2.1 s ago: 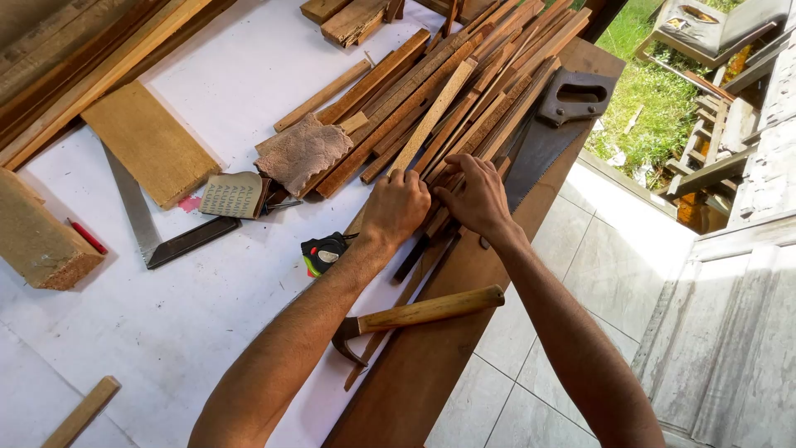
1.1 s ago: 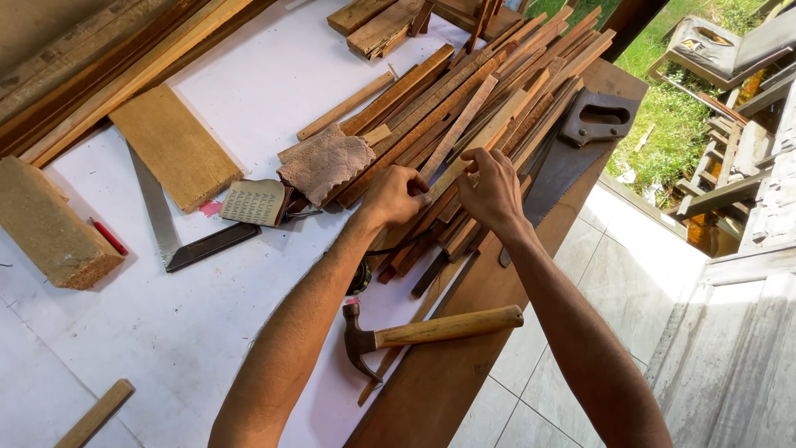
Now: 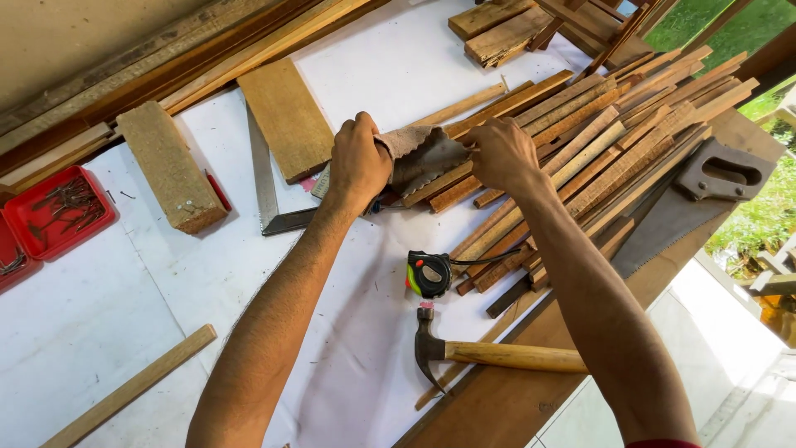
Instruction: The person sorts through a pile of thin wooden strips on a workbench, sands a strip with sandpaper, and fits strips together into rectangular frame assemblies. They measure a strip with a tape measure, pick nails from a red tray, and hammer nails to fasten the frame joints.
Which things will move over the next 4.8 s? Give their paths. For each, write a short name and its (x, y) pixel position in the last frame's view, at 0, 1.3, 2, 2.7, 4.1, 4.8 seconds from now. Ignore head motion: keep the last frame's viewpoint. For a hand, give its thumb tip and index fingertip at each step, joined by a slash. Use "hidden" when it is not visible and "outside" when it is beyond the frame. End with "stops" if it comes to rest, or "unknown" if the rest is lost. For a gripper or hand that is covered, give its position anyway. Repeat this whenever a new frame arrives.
short pale wooden strip: hidden (281, 290) (222, 300) (228, 297) (233, 285) (232, 289)
ragged beige sandpaper scrap: (423, 156) (449, 169) stops
left hand: (377, 146)/(371, 132) (196, 311)/(192, 280) (208, 326)/(172, 284) (254, 361)/(214, 303) (267, 346)/(217, 282) (402, 316)/(389, 251)
right hand: (480, 157)/(464, 144) (323, 330)/(338, 286) (222, 323)/(238, 290) (234, 314)/(250, 299) (230, 295)/(237, 269) (423, 283)/(423, 243)

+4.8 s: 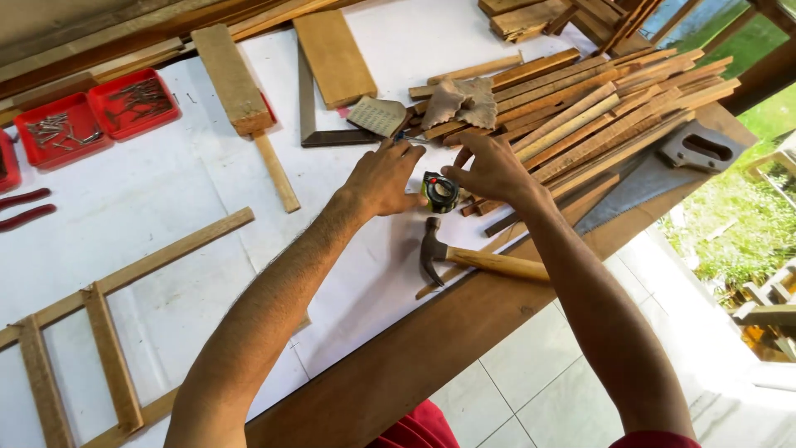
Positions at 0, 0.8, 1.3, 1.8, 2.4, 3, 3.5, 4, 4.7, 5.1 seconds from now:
folded maroon sandpaper with printed back: (378, 117) (381, 111) (383, 99) (282, 164) (167, 268) (145, 255) (198, 186) (243, 185) (271, 206) (263, 193)
left hand: (423, 206)/(417, 151) (396, 155)/(389, 124) (373, 97)/(367, 92) (225, 143)/(231, 137) (95, 255)/(76, 243) (59, 240)/(58, 236) (122, 182)/(102, 167) (211, 199)/(210, 178) (280, 237)/(268, 213) (268, 219)/(258, 206)
right hand: (444, 174)/(446, 146) (420, 164)/(424, 146) (412, 135)/(430, 98) (294, 164)/(285, 114) (171, 245)/(144, 230) (155, 232)/(152, 228) (213, 172)/(219, 176) (251, 233)/(222, 144) (293, 216)/(275, 204) (286, 200)/(266, 190)

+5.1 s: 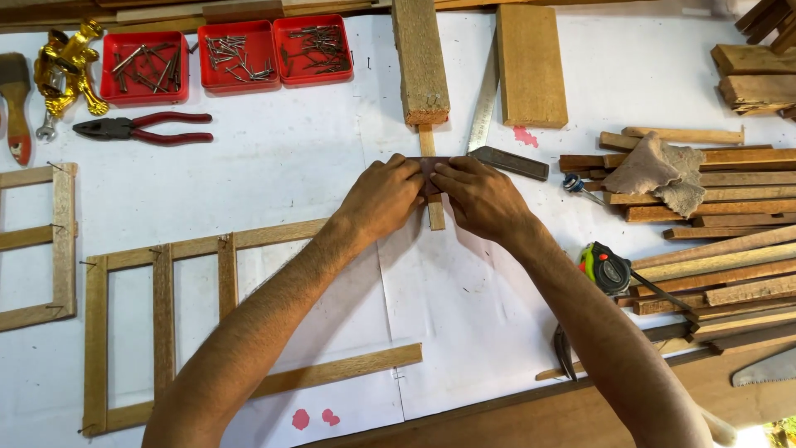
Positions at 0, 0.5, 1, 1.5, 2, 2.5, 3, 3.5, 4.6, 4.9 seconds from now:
short pale wooden strip: (435, 212) (435, 212) (452, 250) (441, 203) (428, 185) stops
folded maroon sandpaper with printed back: (429, 174) (426, 168) (433, 177) (427, 160) (428, 194) (424, 166) (434, 205) (423, 181) (435, 211) (423, 181)
left hand: (423, 203)/(416, 184) (417, 194)/(413, 179) (446, 260)/(423, 174) (438, 243)/(414, 156) (425, 234)/(411, 183) (419, 199)/(406, 161) (431, 232)/(437, 191) (420, 214)/(411, 190) (426, 235)/(415, 211) (422, 212)/(402, 187)
right hand: (451, 191)/(435, 173) (445, 190)/(432, 170) (445, 200)/(437, 177) (440, 185)/(431, 165) (449, 211)/(438, 193) (444, 185)/(431, 167) (469, 219)/(445, 202) (447, 201)/(427, 187) (462, 229)/(440, 209) (445, 200)/(430, 184)

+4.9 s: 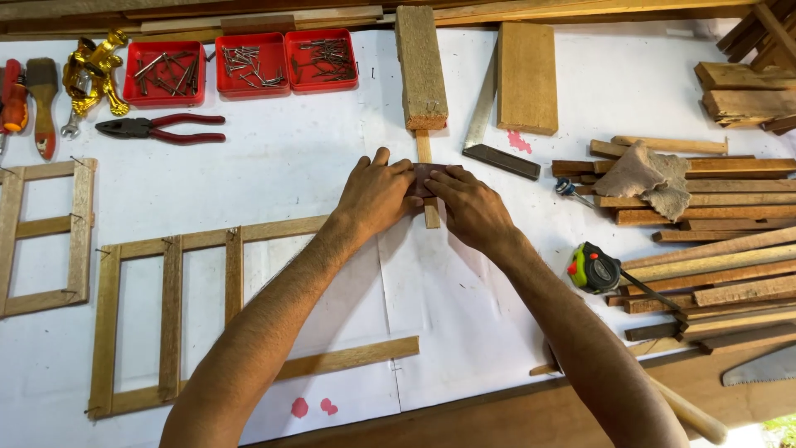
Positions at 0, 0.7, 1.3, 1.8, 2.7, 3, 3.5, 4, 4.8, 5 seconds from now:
folded maroon sandpaper with printed back: (423, 179) (427, 165) (422, 185) (421, 157) (593, 222) (635, 262) (634, 293) stops
partial wooden frame with three rungs: (234, 301) (234, 301) (234, 301) (234, 301) (234, 301) (234, 301) (234, 301) (234, 301) (241, 302) (246, 284)
left hand: (422, 210)/(403, 187) (429, 192)/(422, 158) (408, 211)/(407, 197) (414, 183)/(405, 169) (579, 208)/(589, 189) (629, 227)/(627, 220) (585, 201)/(584, 186) (356, 206)/(345, 188) (173, 237)/(170, 239) (192, 217)/(183, 218)
right hand: (443, 199)/(430, 184) (461, 184)/(434, 164) (446, 208)/(428, 194) (428, 181)/(421, 163) (648, 236)/(658, 215) (697, 266)/(687, 254) (658, 226)/(661, 212) (444, 201)/(443, 186) (299, 233)/(298, 219) (303, 215)/(303, 205)

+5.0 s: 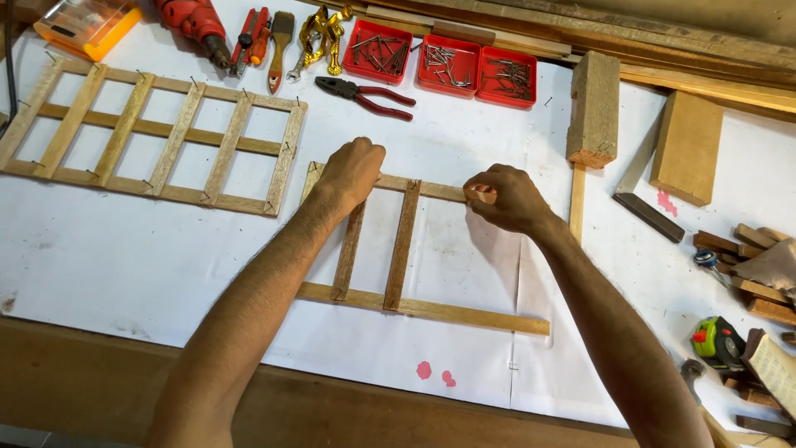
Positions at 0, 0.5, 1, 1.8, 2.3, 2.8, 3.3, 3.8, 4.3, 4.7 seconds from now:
partial wooden frame with three rungs: (402, 246) (413, 215) (414, 214) (415, 213) (416, 213) (416, 216) (417, 216) (408, 187) stops
left hand: (375, 175)/(367, 173) (385, 139)/(383, 133) (382, 138)/(385, 127) (388, 133)/(388, 128) (388, 134)/(388, 130) (388, 138)/(387, 132) (390, 137)/(390, 133) (458, 122)/(456, 115) (561, 207)/(556, 199) (566, 206)/(558, 198)
right hand: (469, 200)/(468, 191) (477, 166)/(475, 156) (478, 168)/(475, 156) (479, 166)/(476, 155) (479, 168)/(475, 157) (482, 174)/(477, 167) (480, 170)/(477, 160) (582, 187)/(586, 180) (569, 217)/(588, 214) (592, 214)/(591, 218)

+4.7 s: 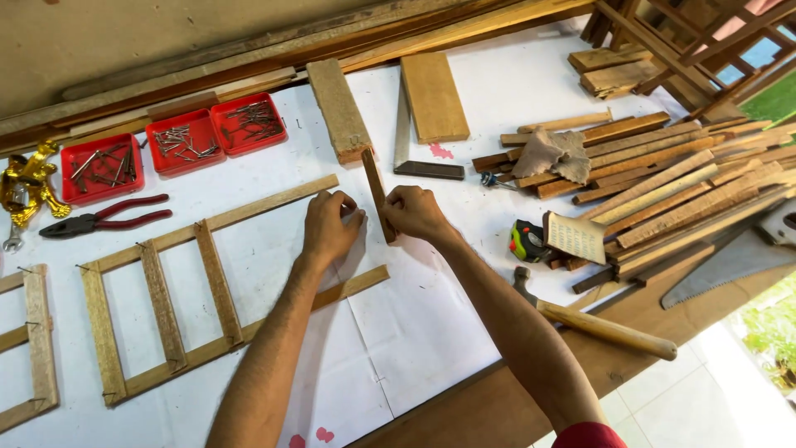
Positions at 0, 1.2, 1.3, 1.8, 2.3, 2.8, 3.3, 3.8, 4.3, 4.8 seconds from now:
short pale wooden strip: (378, 195) (581, 193) (581, 193) (581, 193) (581, 193) (581, 193) (581, 193) (581, 193) (581, 193) hidden
ragged beige sandpaper scrap: (552, 154) (552, 157) (551, 158) (614, 151) (598, 191) (617, 199) stops
short wooden strip with a nail: (563, 122) (563, 122) (563, 122) (563, 122) (563, 122) (563, 122) (563, 122) (560, 132) (549, 125) (478, 153)
left hand: (361, 213)/(352, 209) (523, 148)/(520, 143) (521, 149)/(519, 145) (522, 146)/(523, 143) (519, 171)/(515, 155) (514, 153)/(513, 148) (507, 158)/(501, 145) (530, 145)/(515, 131) (528, 126)/(519, 121) (432, 162)/(420, 148)
right hand: (385, 208)/(389, 209) (578, 175)/(585, 172) (561, 168)/(577, 148) (657, 134)/(654, 143) (625, 165)/(629, 170) (566, 167)/(558, 151) (560, 171)/(555, 159) (561, 170)/(555, 160) (569, 165)/(571, 149) (556, 159)/(553, 138)

